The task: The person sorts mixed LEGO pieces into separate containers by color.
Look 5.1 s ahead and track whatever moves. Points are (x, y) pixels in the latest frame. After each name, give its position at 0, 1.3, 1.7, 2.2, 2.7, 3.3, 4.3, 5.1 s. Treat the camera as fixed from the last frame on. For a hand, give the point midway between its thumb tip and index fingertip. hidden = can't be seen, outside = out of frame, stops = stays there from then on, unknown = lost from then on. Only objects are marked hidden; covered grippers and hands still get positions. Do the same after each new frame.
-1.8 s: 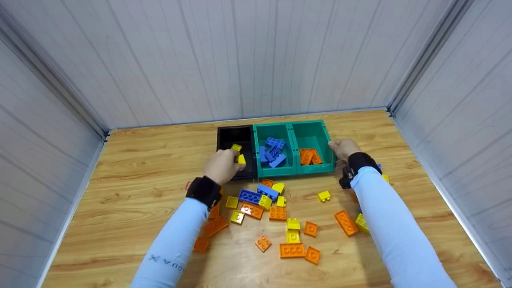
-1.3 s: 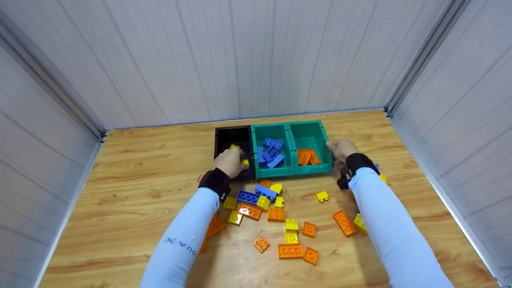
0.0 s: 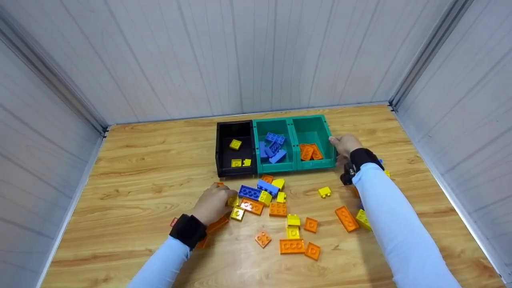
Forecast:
yellow square plate: (233, 201) (244, 152) stops
yellow square plate: (238, 214) (238, 214) (238, 214) (238, 214) (238, 214) (240, 218) (246, 157) (245, 157)
left hand: (232, 200) (240, 149) (242, 146) (244, 168) (240, 206) (239, 216) (243, 156) (211, 196)

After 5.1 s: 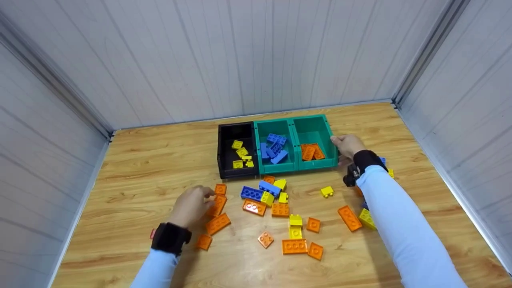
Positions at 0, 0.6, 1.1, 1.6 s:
left hand: (213, 197) (216, 204) (222, 204) unknown

